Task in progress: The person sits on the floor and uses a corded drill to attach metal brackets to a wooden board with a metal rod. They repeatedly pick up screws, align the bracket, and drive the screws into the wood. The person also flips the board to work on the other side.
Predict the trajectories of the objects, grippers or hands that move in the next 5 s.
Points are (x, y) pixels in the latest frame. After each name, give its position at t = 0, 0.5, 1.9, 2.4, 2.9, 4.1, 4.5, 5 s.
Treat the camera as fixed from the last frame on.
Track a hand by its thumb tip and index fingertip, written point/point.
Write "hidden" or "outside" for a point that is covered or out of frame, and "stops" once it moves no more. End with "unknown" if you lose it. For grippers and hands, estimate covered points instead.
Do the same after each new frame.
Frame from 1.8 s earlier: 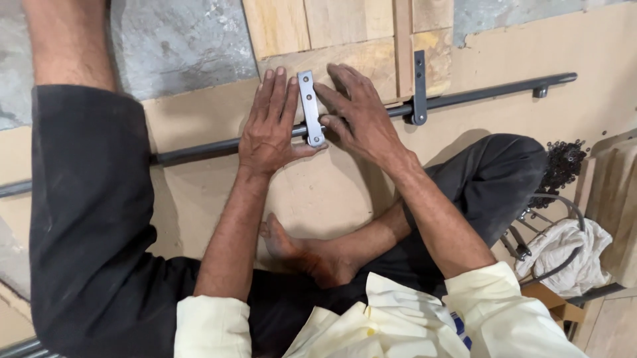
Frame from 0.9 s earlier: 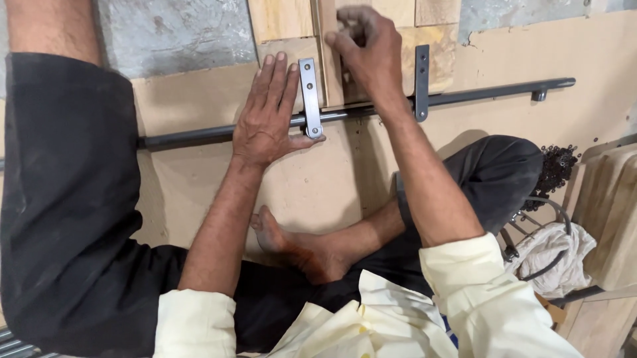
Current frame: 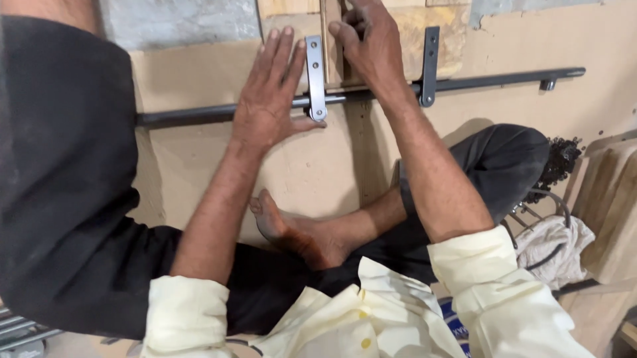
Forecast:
left hand: (318, 133)/(302, 42) (316, 134)/(303, 42) (316, 131)/(304, 47) (318, 129)/(307, 44) (321, 125)/(308, 44) (319, 121)/(305, 57) (318, 122)/(306, 56) (325, 120)/(318, 54)
right hand: (334, 25)/outside (335, 23)/(344, 19) unknown

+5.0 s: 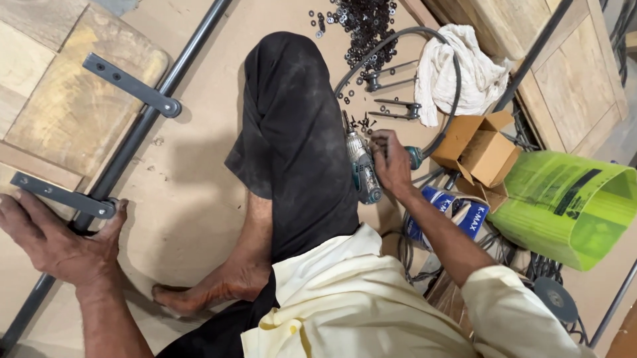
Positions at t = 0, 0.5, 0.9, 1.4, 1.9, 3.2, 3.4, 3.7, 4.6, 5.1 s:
teal corded drill: (368, 171) (378, 193) (379, 197) (370, 186) (372, 188) (372, 188) (372, 188) (372, 188) (314, 187) (88, 234)
flat metal bracket: (64, 195) (61, 195) (67, 190) (66, 188) (66, 193) (59, 191) (57, 191) (61, 189) (52, 217) (33, 213)
small black screw: hidden hidden hidden hidden hidden (337, 134) (337, 133) (345, 138) (185, 101) (8, 228)
left hand: (126, 210)/(26, 197) (124, 209)/(25, 197) (121, 214)/(33, 200) (118, 211)/(31, 196) (121, 214)/(31, 199) (117, 211)/(22, 198) (118, 209)/(19, 195) (118, 210)/(24, 196) (112, 226)/outside (111, 224)/outside
right hand: (380, 145)/(377, 138) (385, 151)/(380, 136) (369, 155)/(365, 149) (382, 149)/(385, 148) (357, 131)/(351, 128) (342, 139)/(339, 138) (345, 140)/(341, 139) (358, 147)/(352, 142) (322, 164)/(299, 141) (133, 221)/(86, 201)

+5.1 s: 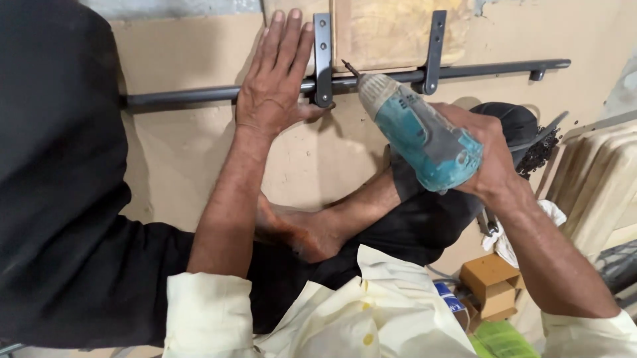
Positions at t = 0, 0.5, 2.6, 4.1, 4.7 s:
teal corded drill: (423, 136) (418, 110) (411, 48) (341, 183) (335, 182)
flat metal bracket: (322, 60) (328, 62) (325, 58) (317, 81) (297, 75)
small black screw: (347, 65) (331, 51) hidden hidden hidden
left hand: (326, 114)/(308, 26) (323, 108)/(309, 29) (320, 92)/(306, 29) (330, 110)/(308, 34) (305, 112)/(282, 54)
right hand: (419, 151)/(420, 111) (402, 136)/(411, 88) (381, 79)/(407, 33) (358, 220)/(386, 181) (497, 202)/(499, 197)

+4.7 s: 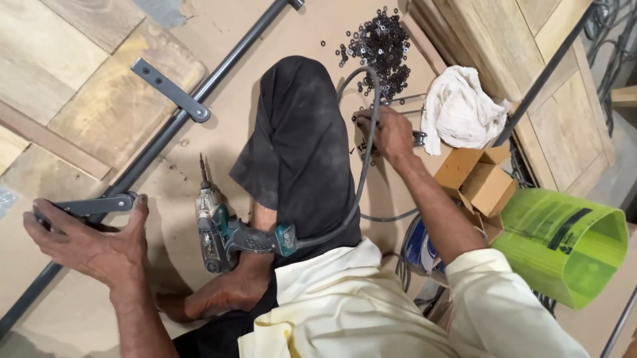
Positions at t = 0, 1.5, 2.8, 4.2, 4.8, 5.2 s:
teal corded drill: (227, 234) (227, 234) (227, 234) (227, 234) (218, 238) (212, 184)
flat metal bracket: (90, 207) (43, 243) (28, 237) (31, 231) (42, 220) (52, 213)
small metal washer: (354, 118) hidden hidden (6, 215) hidden hidden
left hand: (138, 217)/(48, 212) (104, 228)/outside (97, 226)/outside (94, 223)/outside (109, 226)/outside (117, 223)/outside
right hand: (362, 123)/(362, 117) (52, 208)/(39, 202) (29, 204)/(18, 202) (184, 276)/(184, 234) (220, 272)/(202, 238) (185, 240)/(168, 204)

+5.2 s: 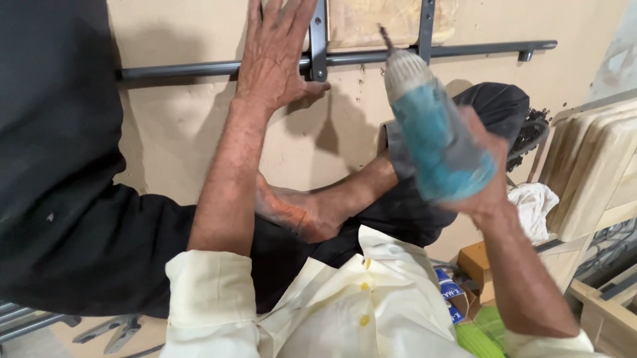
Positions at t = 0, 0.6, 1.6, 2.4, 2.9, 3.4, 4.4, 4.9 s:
teal corded drill: (438, 134) (423, 62) (404, 33) (344, 158) (336, 169) stops
left hand: (325, 88)/outside (327, 85)/outside (324, 79)/(316, 1) (322, 97)/outside (315, 100)/outside (313, 100)/outside (330, 103)/outside (326, 84)/outside
right hand: (409, 154)/(433, 122) (400, 95)/(393, 81) (381, 50)/(396, 45) (360, 188)/(375, 149) (382, 89)/(387, 65) (338, 22)/(350, 2) (337, 27)/outside (323, 36)/outside

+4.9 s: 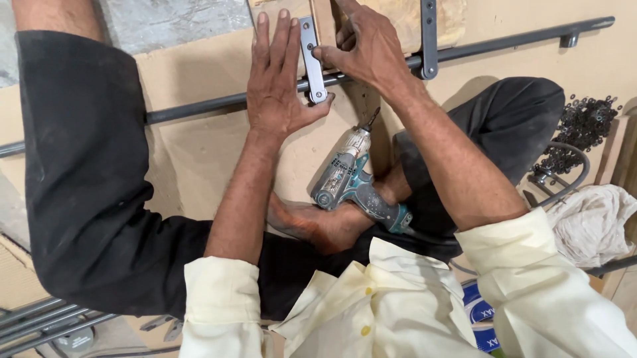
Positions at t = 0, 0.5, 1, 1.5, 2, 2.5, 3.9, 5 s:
teal corded drill: (351, 179) (351, 179) (351, 179) (351, 179) (351, 179) (351, 179) (349, 166) (334, 169)
thin wooden strip: (323, 25) (322, 27) (332, 13) stops
flat metal bracket: (312, 60) (310, 62) (308, 68) (316, 66) (321, 69) (325, 57) (314, 50) (314, 50)
left hand: (327, 98)/(293, 21) (324, 97)/(293, 22) (324, 109)/(289, 32) (330, 111)/(301, 38) (328, 115)/(304, 40) (336, 106)/(313, 21) (331, 99)/(286, 12) (323, 108)/(289, 16)
right hand: (316, 53)/outside (313, 56)/outside (314, 58)/outside outside (555, 182)/(559, 179) (550, 162)/(555, 156) (349, 202)/(369, 161) (356, 199)/(369, 168)

